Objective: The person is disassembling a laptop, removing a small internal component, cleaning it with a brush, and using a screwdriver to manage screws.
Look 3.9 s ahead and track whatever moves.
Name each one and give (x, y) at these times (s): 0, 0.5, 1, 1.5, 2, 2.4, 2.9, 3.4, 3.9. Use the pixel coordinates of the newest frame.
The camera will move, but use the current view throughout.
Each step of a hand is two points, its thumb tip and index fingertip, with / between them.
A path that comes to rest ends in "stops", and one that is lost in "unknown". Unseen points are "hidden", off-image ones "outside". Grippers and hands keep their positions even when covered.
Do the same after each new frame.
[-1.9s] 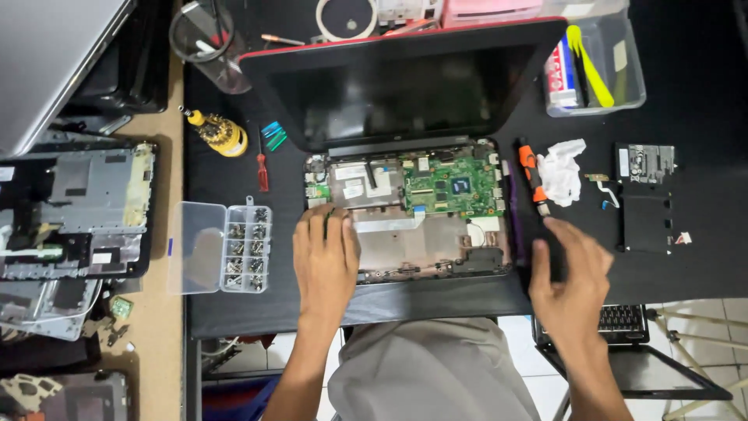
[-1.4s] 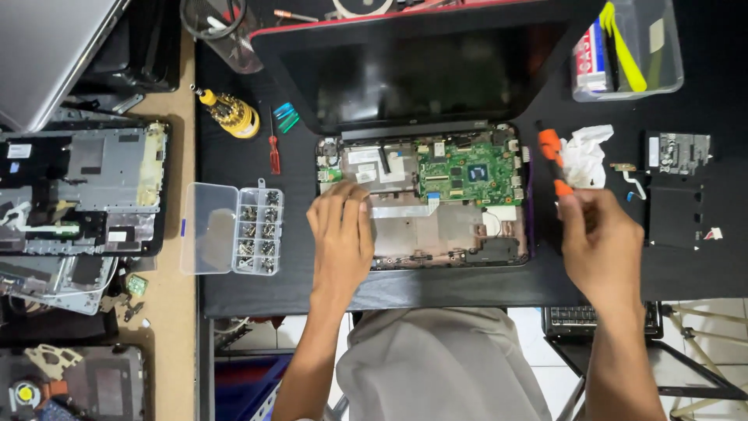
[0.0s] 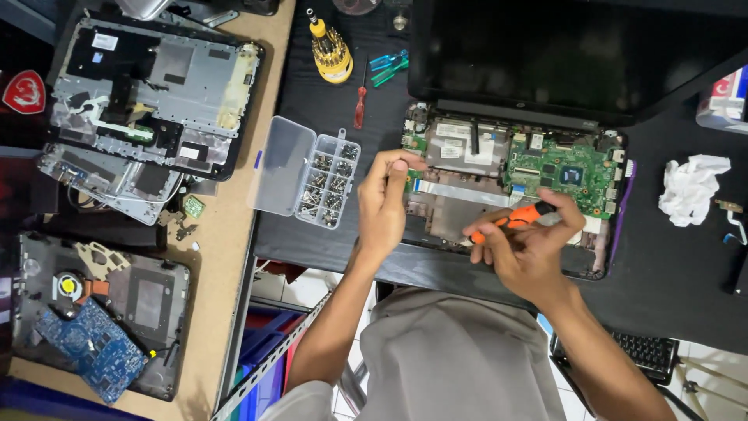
orange and black screwdriver: (512, 219) (488, 224) (460, 254) (452, 248) (445, 242) hidden hidden hidden hidden
left hand: (399, 162)/(419, 161) (402, 162)/(420, 162) (406, 161)/(422, 163) (406, 164)/(422, 166) (410, 168)/(424, 169) (412, 169)/(426, 169) (418, 183)/(430, 176) (433, 246)/(450, 191) (434, 252)/(454, 191)
right hand: (490, 227)/(533, 192) (459, 232)/(495, 205) (444, 252)/(439, 243) (443, 249)/(458, 248) (456, 257)/(446, 263) (455, 261)/(450, 259) (470, 253)/(446, 239) (453, 257)/(435, 248) (467, 252)/(459, 254)

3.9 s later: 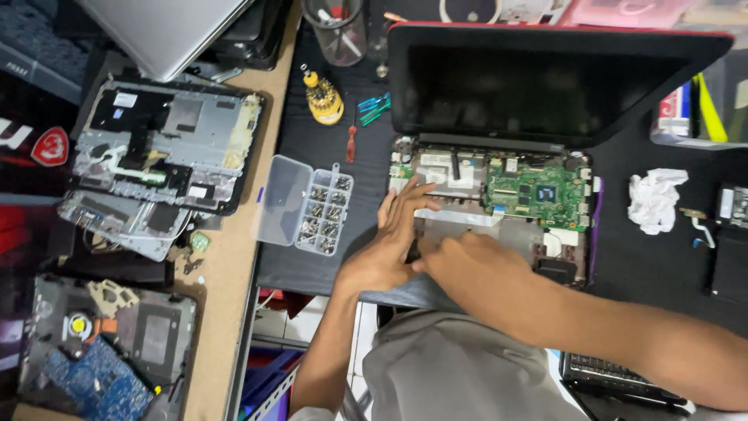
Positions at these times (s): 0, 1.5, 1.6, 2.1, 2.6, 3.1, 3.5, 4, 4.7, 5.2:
orange and black screwdriver: hidden hidden hidden (453, 260) (468, 257) (458, 279) hidden hidden hidden (502, 256)
left hand: (426, 270)/(438, 211) (438, 246)/(453, 209) (445, 250)/(455, 210) (424, 257)/(449, 214) (431, 253)/(454, 216) (440, 253)/(454, 217) (416, 256)/(455, 218) (395, 267)/(451, 221) (437, 262)/(449, 222) (435, 265)/(442, 240)
right hand: (456, 268)/(449, 270) (418, 274)/(410, 268) (421, 268)/(416, 260) (433, 258)/(435, 247) (453, 268)/(482, 238) (467, 296)/(439, 287) (451, 259)/(443, 252) (460, 284)/(427, 266) (452, 269)/(451, 278) (494, 266)/(494, 254)

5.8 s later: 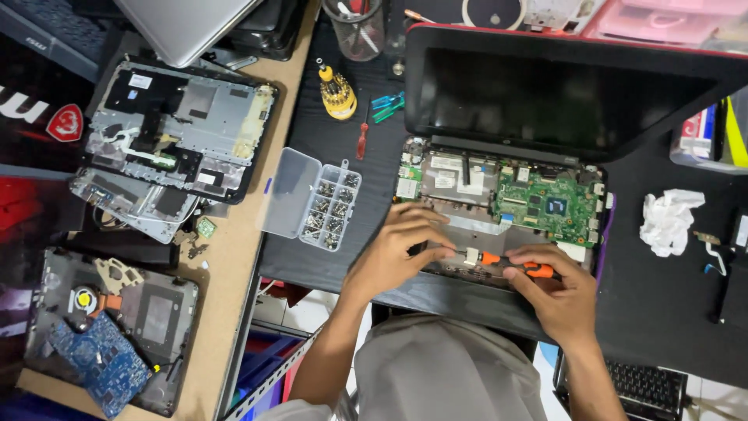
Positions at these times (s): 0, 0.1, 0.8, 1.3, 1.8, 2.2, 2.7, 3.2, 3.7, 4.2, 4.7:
orange and black screwdriver: (514, 264) (514, 263) (539, 256) (626, 284) (580, 282) (553, 299) (543, 289) (534, 281) hidden hidden hidden
left hand: (453, 253)/(451, 249) (443, 249)/(442, 240) (398, 195)/(397, 185) (533, 291)/(526, 272) (538, 290)/(525, 278) (531, 287)/(525, 273) (529, 290)/(525, 267) (530, 291)/(525, 268) (531, 293)/(524, 270) stops
right hand: (503, 268)/(510, 260) (509, 270)/(512, 259) (531, 259)/(561, 247) (627, 283)/(705, 278) (572, 283)/(626, 279) (540, 287)/(557, 305) (537, 302)/(524, 291) (574, 302)/(537, 293) (595, 310)/(540, 298) (574, 291)/(558, 308) (549, 294)/(548, 290)

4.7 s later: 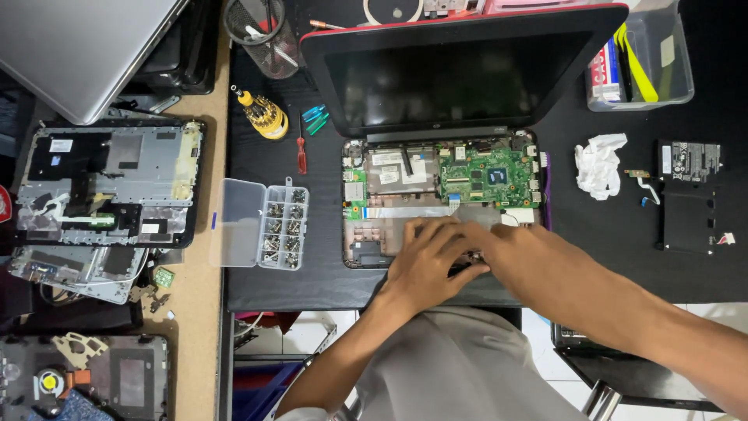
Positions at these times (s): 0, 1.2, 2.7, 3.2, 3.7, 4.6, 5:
orange and black screwdriver: hidden hidden (491, 244) (510, 233) (552, 213) (573, 201) (567, 200)
left hand: (489, 265)/(472, 248) (488, 267)/(480, 246) (288, 194)/(281, 191) (279, 181)/(282, 177) (459, 274)/(450, 260) (490, 270)/(474, 249) (444, 281)/(445, 250)
right hand: (497, 264)/(495, 260) (534, 256)/(498, 245) (487, 253)/(493, 234) (502, 239)/(514, 223) (555, 220)/(573, 222) (578, 212)/(595, 216) (577, 212)/(593, 216)

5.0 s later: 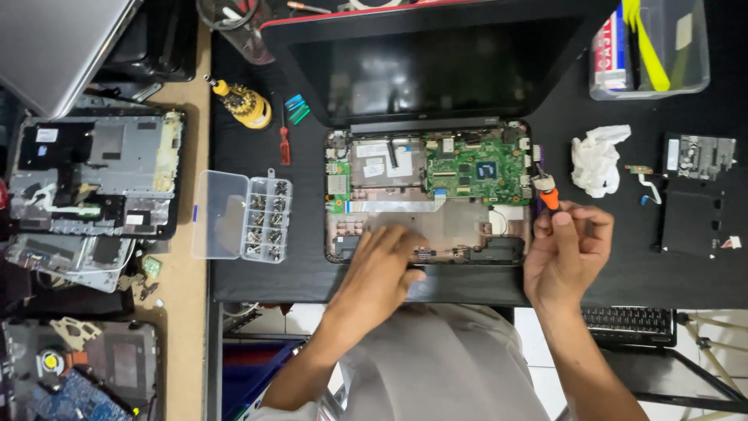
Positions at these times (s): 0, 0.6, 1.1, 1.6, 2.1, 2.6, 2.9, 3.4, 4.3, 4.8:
orange and black screwdriver: (550, 201) (534, 203) (526, 212) (580, 216) (577, 217) (577, 203) stops
left hand: (423, 279)/(425, 248) (338, 260)/(361, 247) (346, 265)/(342, 225) (427, 262)/(438, 267) (434, 265)/(437, 263) (416, 267)/(436, 267) (423, 265)/(435, 265) (454, 262)/(445, 259) (471, 255)/(467, 250) (482, 258)/(471, 248)
right hand: (564, 211)/(582, 216) (548, 216)/(566, 218) (552, 219)/(560, 224) (579, 227)/(601, 237) (578, 240)/(564, 231) (521, 83)/(557, 2) (512, 105)/(549, 53) (495, 228)/(506, 219) (518, 225)/(521, 233) (564, 223)/(552, 225)

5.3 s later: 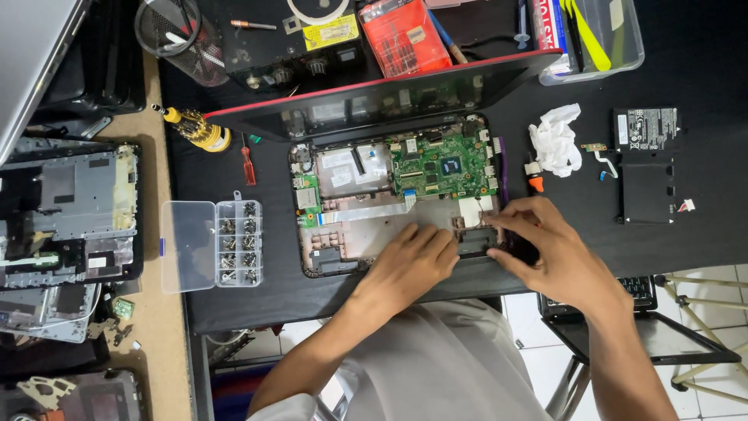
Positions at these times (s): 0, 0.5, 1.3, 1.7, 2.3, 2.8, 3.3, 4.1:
left hand: (449, 250)/(445, 251) (447, 246)/(445, 254) (453, 247)/(447, 247) (452, 250)/(448, 249) (466, 249)/(464, 231) (467, 245)/(467, 229) (463, 254)/(469, 230) (461, 251)/(464, 226)
right hand: (492, 255)/(482, 221) (480, 227)/(480, 221) (484, 224)/(485, 223) (493, 243)/(505, 221) (491, 254)/(511, 229) (493, 254)/(505, 234) (495, 251)/(503, 241) (493, 251)/(501, 245)

